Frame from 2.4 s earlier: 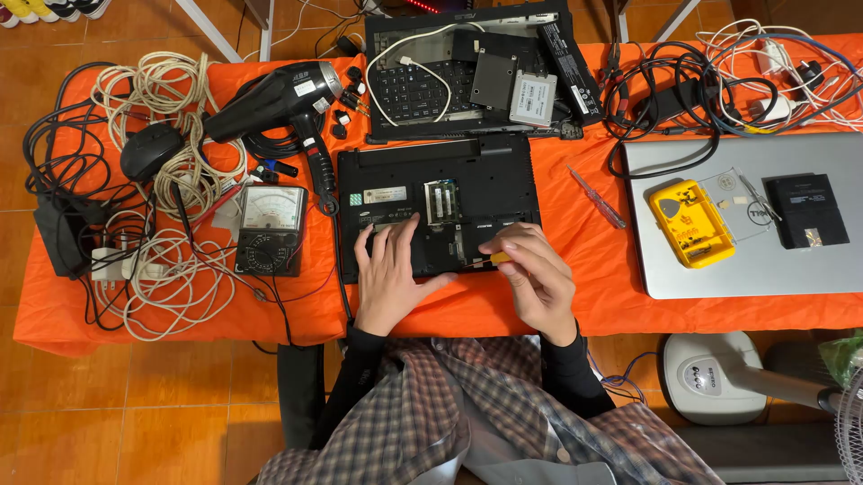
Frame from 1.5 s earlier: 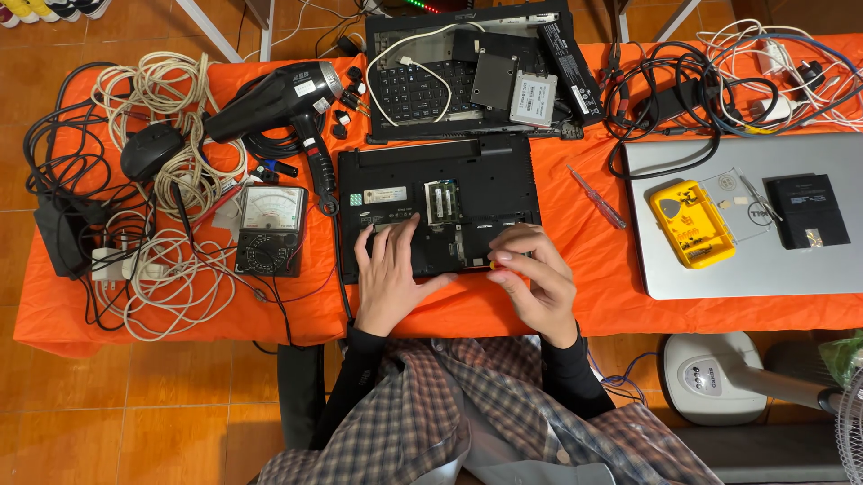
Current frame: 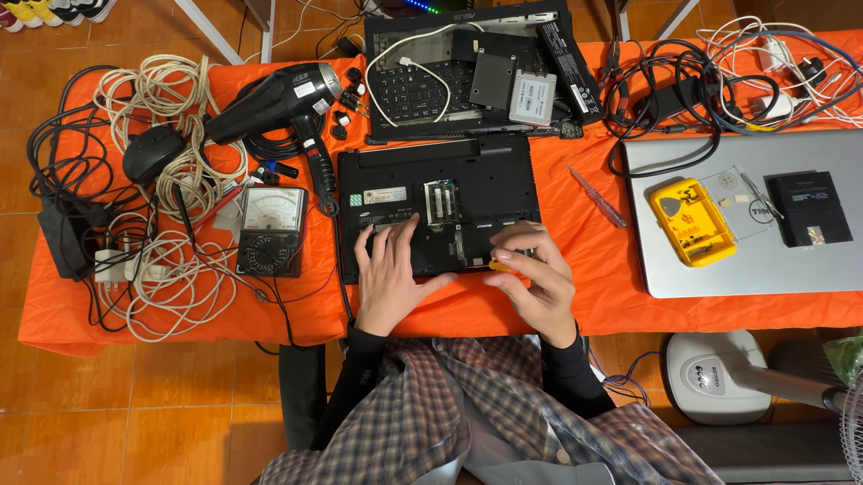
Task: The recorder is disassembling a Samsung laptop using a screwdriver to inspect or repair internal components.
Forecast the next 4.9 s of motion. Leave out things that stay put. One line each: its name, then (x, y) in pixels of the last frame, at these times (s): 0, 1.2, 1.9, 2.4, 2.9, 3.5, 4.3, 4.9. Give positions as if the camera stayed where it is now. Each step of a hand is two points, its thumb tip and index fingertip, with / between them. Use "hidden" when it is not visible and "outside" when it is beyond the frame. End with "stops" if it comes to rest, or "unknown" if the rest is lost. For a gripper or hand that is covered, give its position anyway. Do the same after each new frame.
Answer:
yellow and red screwdriver: (495, 265) (492, 265) (493, 264) (490, 267) (492, 266) (492, 260) (506, 244) (521, 248)
left hand: (455, 279)/(412, 218) (455, 279)/(412, 217) (455, 281)/(413, 220) (455, 281)/(413, 219) (456, 282)/(414, 219) (460, 285)/(417, 223) (470, 284)/(424, 219) (473, 282)/(425, 220)
right hand: (485, 281)/(495, 253) (483, 279)/(488, 260) (487, 276)/(490, 248) (481, 280)/(484, 252) (484, 281)/(488, 253) (495, 270)/(500, 244) (516, 252)/(530, 217) (537, 259)/(555, 225)

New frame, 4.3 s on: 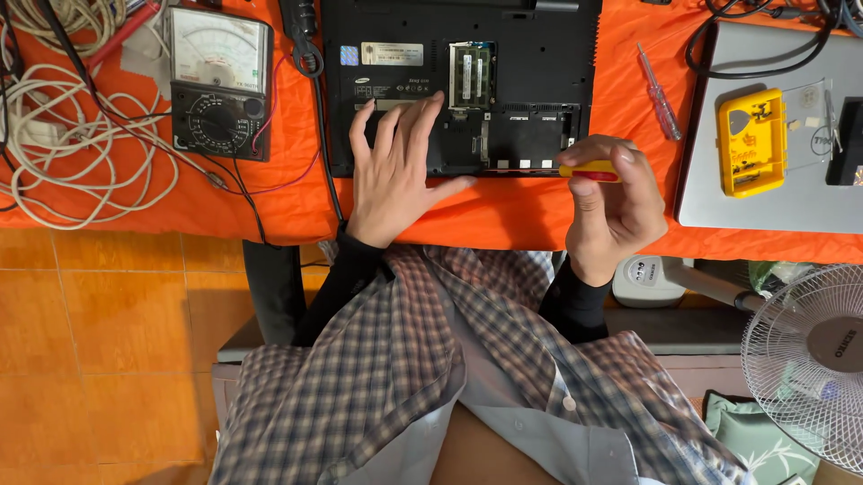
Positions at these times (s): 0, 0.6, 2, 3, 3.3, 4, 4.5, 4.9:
yellow and red screwdriver: (566, 170) (581, 175) (600, 186) (600, 190) (583, 184) (510, 188) (521, 183) (525, 199)
right hand: (572, 178)/(618, 145) (594, 190)/(642, 159) (639, 190)/(676, 184) (629, 202)/(668, 190) (597, 195)/(633, 177) (505, 209)/(516, 180) (529, 192)/(542, 170) (528, 206)/(548, 181)

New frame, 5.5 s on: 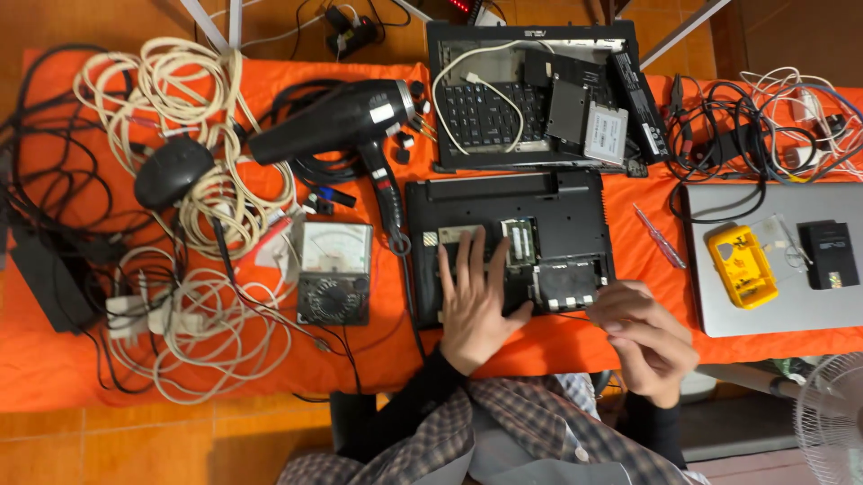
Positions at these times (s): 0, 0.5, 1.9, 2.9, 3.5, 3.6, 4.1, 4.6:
yellow and red screwdriver: (591, 318) (583, 323) (596, 301) (674, 290) outside outside outside (857, 324)
left hand: (527, 308)/(501, 238) (524, 304)/(500, 241) (524, 275)/(495, 221) (526, 280)/(501, 222) (533, 279)/(512, 219) (533, 278)/(511, 219) (531, 279)/(507, 220) (525, 272)/(490, 210)
right hand: (606, 332)/(609, 325) (594, 335)/(601, 328) (598, 305)/(613, 280) (684, 299)/(726, 279) outside outside outside outside

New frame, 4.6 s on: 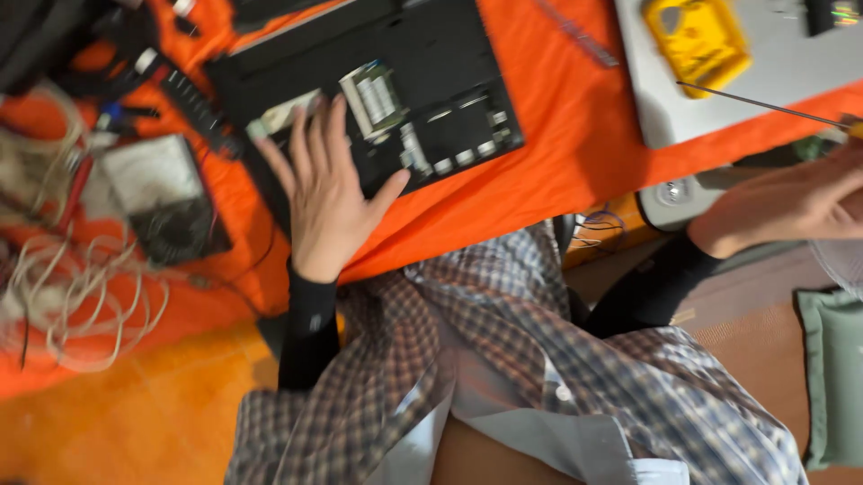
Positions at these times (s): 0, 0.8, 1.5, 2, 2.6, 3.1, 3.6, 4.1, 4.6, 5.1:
yellow and red screwdriver: (816, 119) (462, 135) (435, 116) (390, 128) (356, 190) (360, 207) (380, 198) (380, 193) (390, 191) (399, 176)
left hand: (399, 169)/(326, 103) (359, 182)/(314, 126) (389, 192)/(323, 119) (393, 193)/(323, 119) (395, 207)/(332, 133) (402, 211)/(339, 132) (401, 223)/(338, 137) (343, 188)/(306, 138) (346, 202)/(288, 142) (351, 239)/(285, 145)
right hand: outside/(862, 133) (482, 132)/(511, 92) (459, 112)/(485, 68) (412, 129)/(424, 79) (358, 206)/(362, 194) (364, 211)/(358, 191) (380, 203)/(370, 190) (380, 214)/(377, 196) (383, 202)/(380, 176) (400, 181)/(384, 159)

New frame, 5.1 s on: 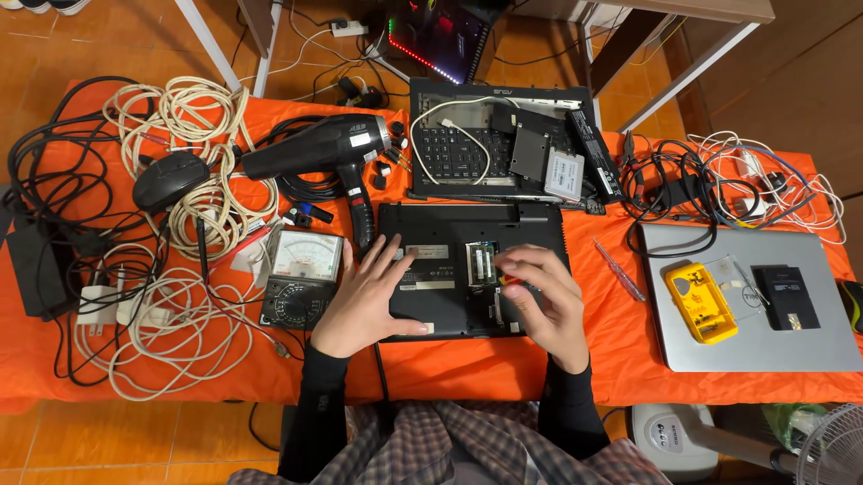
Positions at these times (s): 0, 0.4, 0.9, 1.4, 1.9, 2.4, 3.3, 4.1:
left hand: (425, 333)/(408, 252) (425, 334)/(412, 248) (424, 333)/(413, 246) (430, 328)/(416, 240) (425, 333)/(414, 248) (400, 268)/(393, 241) (384, 287)/(401, 247) (383, 290)/(403, 244)
right hand: (504, 284)/(504, 265) (512, 281)/(518, 268) (518, 276)/(529, 271) (525, 288)/(538, 274) (503, 290)/(511, 271) (513, 287)/(518, 263) (516, 282)/(521, 258) (517, 278)/(526, 255)

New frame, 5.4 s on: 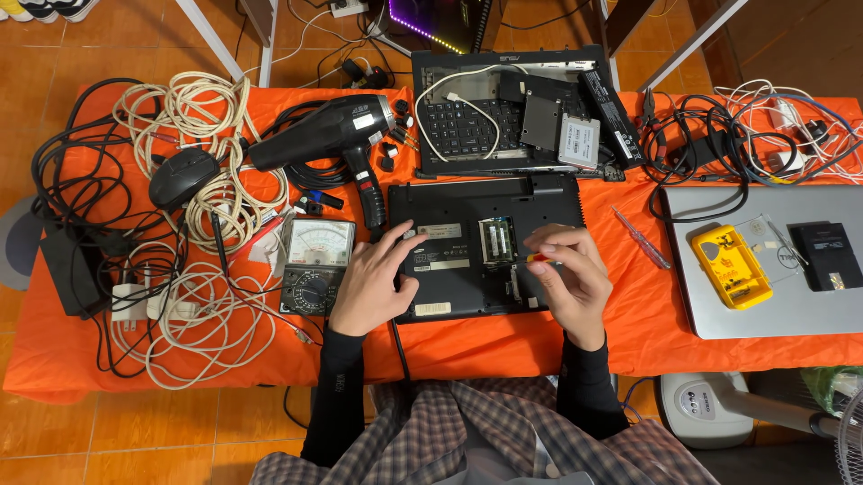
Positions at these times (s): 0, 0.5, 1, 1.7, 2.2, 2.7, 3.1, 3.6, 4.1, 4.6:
right hand: (528, 266)/(538, 247) (528, 266)/(540, 239) (534, 266)/(541, 237) (525, 269)/(539, 244) (535, 265)/(543, 236) (536, 261)/(547, 232) (527, 264)/(540, 241) (527, 267)/(543, 238) stops

